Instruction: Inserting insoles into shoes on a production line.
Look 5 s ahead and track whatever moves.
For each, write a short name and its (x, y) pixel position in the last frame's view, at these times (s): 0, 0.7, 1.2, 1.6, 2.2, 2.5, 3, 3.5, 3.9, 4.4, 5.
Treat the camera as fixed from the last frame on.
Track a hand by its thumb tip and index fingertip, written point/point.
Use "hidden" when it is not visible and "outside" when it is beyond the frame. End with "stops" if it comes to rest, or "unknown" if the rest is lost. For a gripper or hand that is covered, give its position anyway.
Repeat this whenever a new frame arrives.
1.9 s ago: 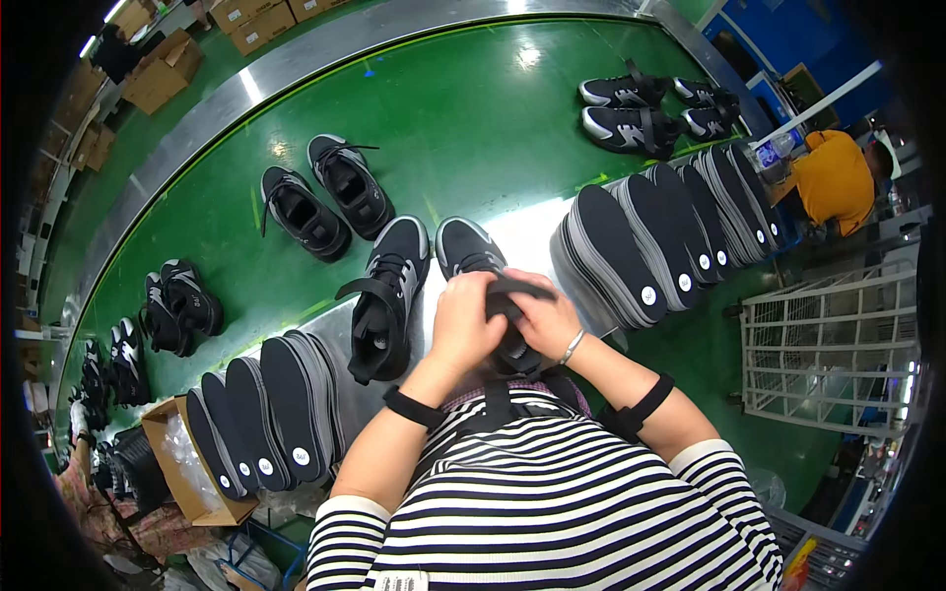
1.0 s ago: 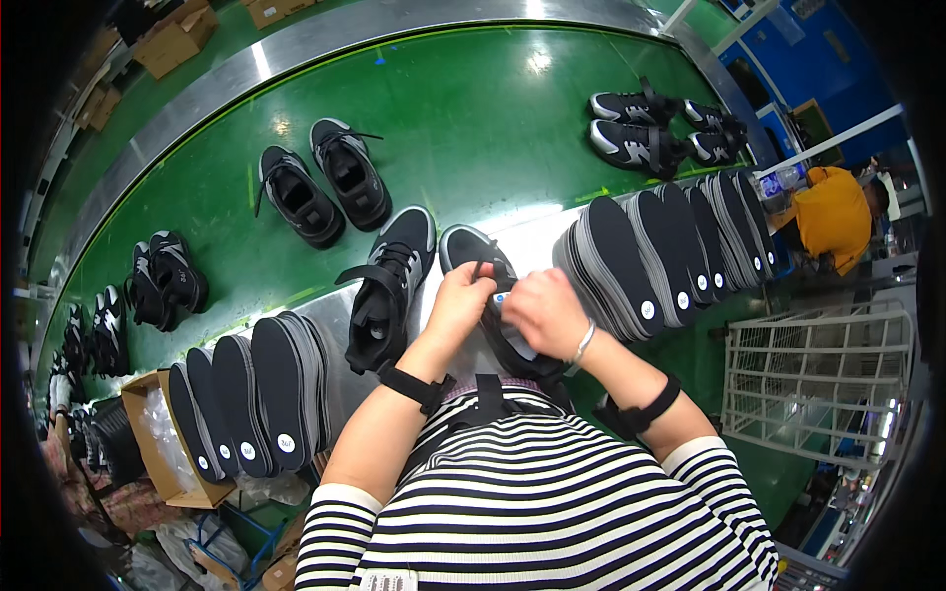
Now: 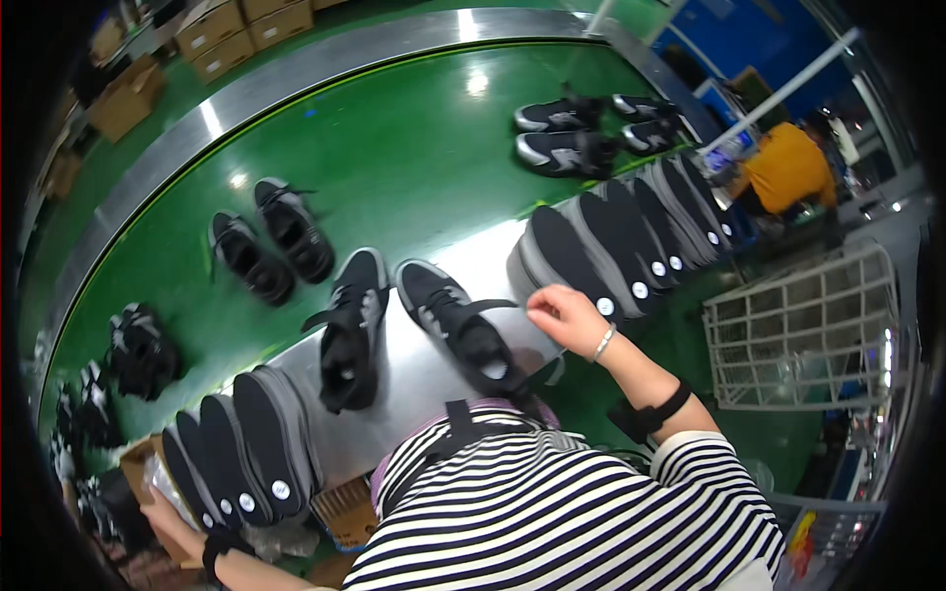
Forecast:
black and gray sneaker: (461, 325) (452, 323) (463, 326) (468, 323) (467, 320) (470, 319) (476, 318) (488, 303) (501, 293) (507, 297) (512, 288)
black and gray sneaker: (353, 328) (353, 328) (353, 328) (353, 328) (353, 328) (353, 328) (353, 328) (353, 328) (403, 325) (420, 322) (444, 322)
black insole with size sticker: (610, 245) (613, 258) (515, 361) (510, 337) hidden hidden hidden hidden hidden hidden hidden
left hand: (144, 474)/(140, 486) (481, 340)/(466, 312) (466, 307)/(450, 307) (473, 307)/(455, 298) (478, 307)/(460, 296) (480, 305)/(462, 295) (484, 303)/(466, 294) (449, 320)/(428, 293) (423, 368)/(381, 329) (421, 298)/(414, 299) (457, 291)/(455, 302)
right hand: (540, 313)/(541, 304) (612, 257)/(617, 258) (494, 354)/(509, 345) (543, 371)/(552, 356) (516, 350)/(514, 346) (525, 353)/(522, 346) (535, 366)/(517, 341) (525, 357)/(526, 342) (524, 355)/(534, 331) (541, 362)/(547, 340) (487, 381)/(480, 355)

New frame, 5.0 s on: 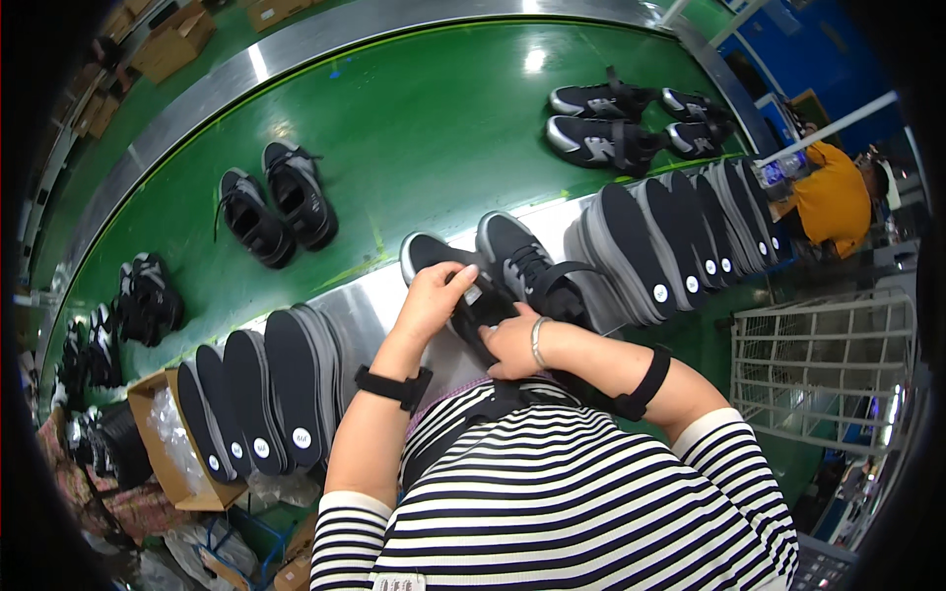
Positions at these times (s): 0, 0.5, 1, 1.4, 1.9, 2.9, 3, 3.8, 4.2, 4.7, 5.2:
black and gray sneaker: (535, 275) (536, 264) (463, 129) (446, 137) stops
black and gray sneaker: (460, 298) (483, 293) (422, 160) (400, 164) stops
black and gray sneaker: (600, 143) (600, 143) (600, 143) (594, 145) (587, 154) (508, 269) (505, 271) (456, 280) stops
black and gray sneaker: (599, 102) (599, 102) (599, 102) (599, 103) (590, 114) (569, 251) (568, 250) (487, 248) stops
blue stool with cardboard seat: hidden hidden hidden hidden hidden hidden hidden (363, 463) (374, 468) (435, 454) (435, 454)
left hand: (475, 270)/(473, 281) (509, 275)/(506, 278) (432, 304)/(408, 287) (470, 344)/(421, 303) (475, 351)/(424, 313) (500, 312)/(496, 318) (498, 311)/(493, 318) (410, 429)/(405, 430) (432, 419)/(428, 420) (436, 415)/(432, 416) (446, 414)/(443, 415)
right hand: (493, 370)/(491, 340) (537, 337)/(562, 340) (487, 169)/(493, 166) (629, 145)/(625, 137) (620, 139)/(612, 131) (541, 308)/(543, 302) (541, 310)/(543, 303) (633, 253)/(653, 230) (631, 250)/(655, 227) (673, 260)/(686, 244) (655, 250)/(672, 228)

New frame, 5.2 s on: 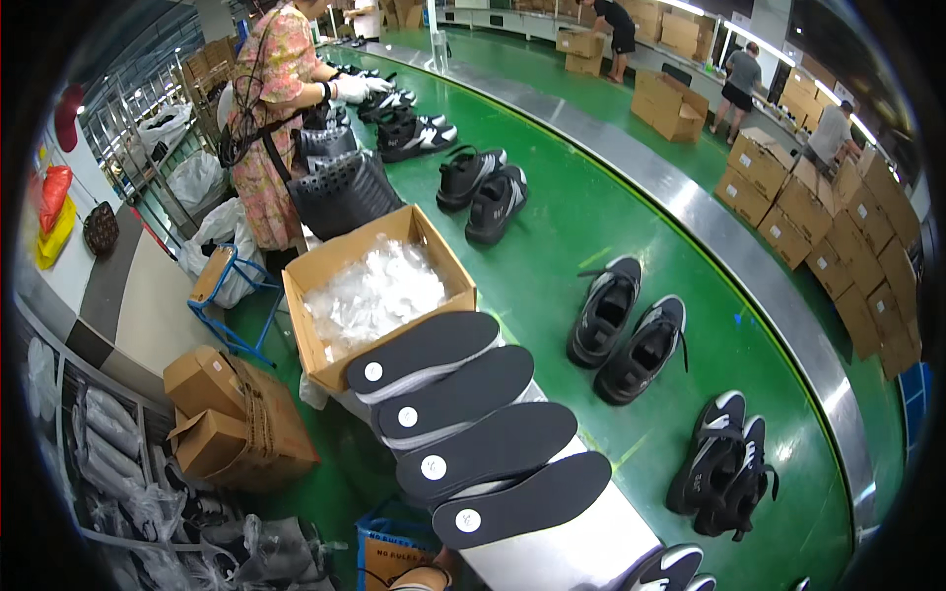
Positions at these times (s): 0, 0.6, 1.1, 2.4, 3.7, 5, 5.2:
black and gray sneaker: (661, 572) (661, 572) (661, 572) outside outside outside outside
blue stool with cardboard seat: (399, 553) (403, 580) hidden hidden hidden hidden hidden
left hand: (450, 561)/(445, 554) (449, 575)/(444, 569) (468, 559)/(461, 559) outside (454, 560)/(446, 551) outside outside/(640, 589)

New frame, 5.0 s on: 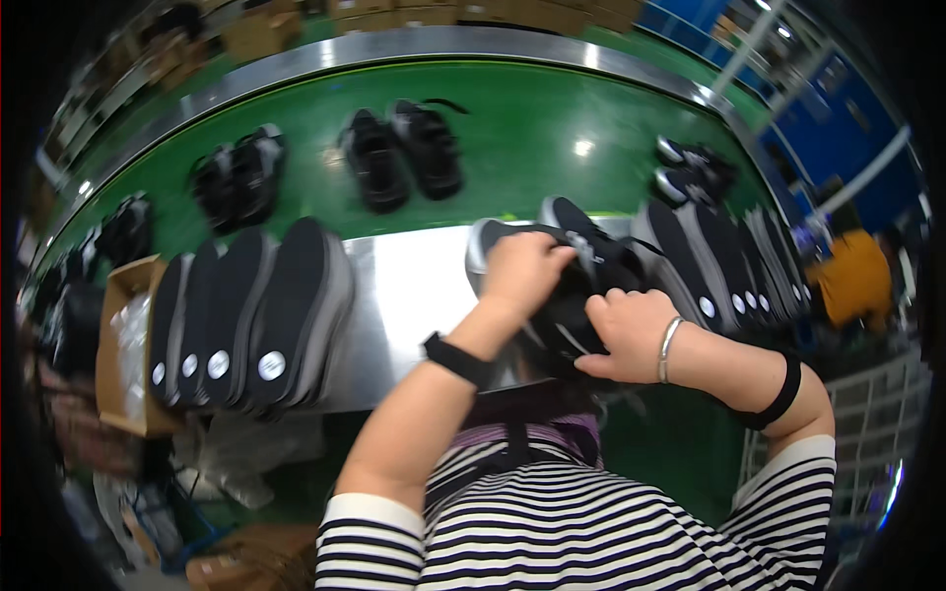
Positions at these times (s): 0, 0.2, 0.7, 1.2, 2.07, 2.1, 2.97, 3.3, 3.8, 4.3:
black and gray sneaker: (529, 295) (528, 297) (525, 299) (535, 299) (536, 288) (532, 286) (480, 226) stops
black and gray sneaker: (594, 251) (594, 251) (594, 251) (594, 251) (594, 251) (594, 251) (598, 275) (571, 269) (585, 264) (587, 274)
black insole with size sticker: (565, 325) (560, 315) (536, 325) (558, 328) (549, 325) (540, 320) (516, 289) (504, 273) hidden hidden
black insole with size sticker: hidden (711, 258) (711, 258) (711, 258) (711, 258) (711, 258) (711, 258) (711, 258) (713, 258) (737, 261)
left hand: (570, 251)/(552, 256) (554, 246)/(540, 262) (553, 248)/(537, 270) (553, 252)/(541, 272) (544, 225)/(540, 246) (536, 214)/(530, 233) (119, 319)/(103, 312) (456, 353)/(438, 304) (487, 311)/(481, 255) (598, 266)/(590, 242)
right hand: (589, 355)/(602, 321) (587, 341)/(600, 334) (569, 348)/(564, 343) (589, 382)/(575, 343) (572, 281)/(568, 295) (577, 281)/(573, 293) (650, 344)/(654, 320) (589, 353)/(597, 330) (708, 271)/(728, 263) (747, 264)/(743, 275)

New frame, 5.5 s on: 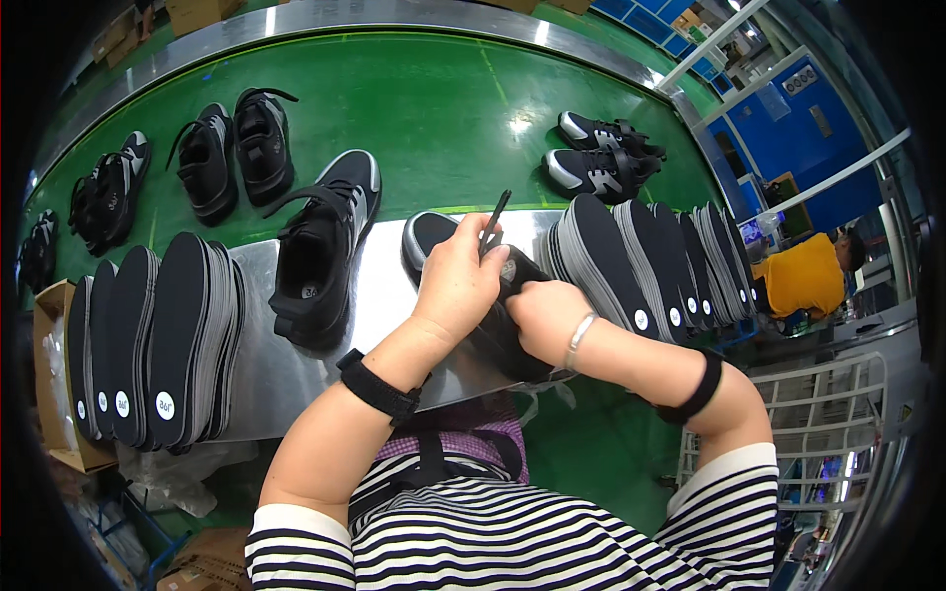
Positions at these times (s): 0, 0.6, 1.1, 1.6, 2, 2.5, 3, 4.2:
black and gray sneaker: (324, 248) (324, 248) (324, 248) (324, 248) (324, 248) (324, 248) (324, 248) (444, 105)
black and gray sneaker: (480, 288) (488, 291) (498, 291) (519, 301) (523, 301) (525, 300) (494, 274) (490, 105)
black insole with size sticker: (514, 303) hidden hidden (537, 341) (545, 340) (536, 319) hidden hidden
small clear plastic film: hidden hidden hidden (535, 283) (538, 267) (585, 280) hidden hidden
left hand: (504, 250)/(492, 230) (510, 249)/(498, 226) (517, 251)/(505, 229) (523, 249)/(515, 233) (528, 248)/(518, 229) (551, 231)/(537, 191) (90, 326)/(91, 306) (384, 341)/(359, 307)
right hand: (527, 330)/(528, 327) (541, 342)/(542, 335) (548, 369)/(532, 327) (547, 306)/(550, 294) (551, 282)/(550, 272) (602, 287)/(609, 281) (554, 368)/(543, 326) (474, 149)/(483, 149)

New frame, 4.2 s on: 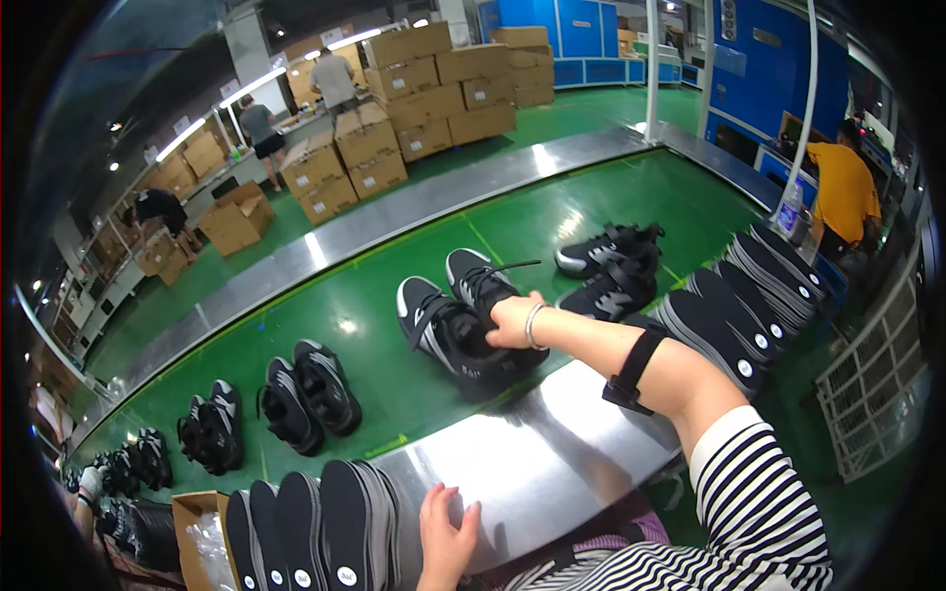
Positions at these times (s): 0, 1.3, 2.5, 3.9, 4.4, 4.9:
black and gray sneaker: (494, 300) hidden (477, 321) stops
black and gray sneaker: (606, 295) (514, 305) (542, 435) (562, 438) (566, 437) (571, 436)
black and gray sneaker: (603, 251) (566, 232) (597, 400) stops
black insole with size sticker: hidden (677, 350) (673, 351) (576, 446) (591, 444) (598, 448)
left hand: (480, 509)/(455, 490) (565, 483)/(529, 442) (565, 423)/(543, 386) (547, 410)/(539, 395) (551, 410)/(544, 395) (554, 407)/(547, 394)
right hand: (498, 342)/(508, 333) (611, 282)/(616, 278) (675, 368)/(685, 337) (603, 458)/(599, 455) (634, 468)/(638, 458) (577, 429)/(574, 439)

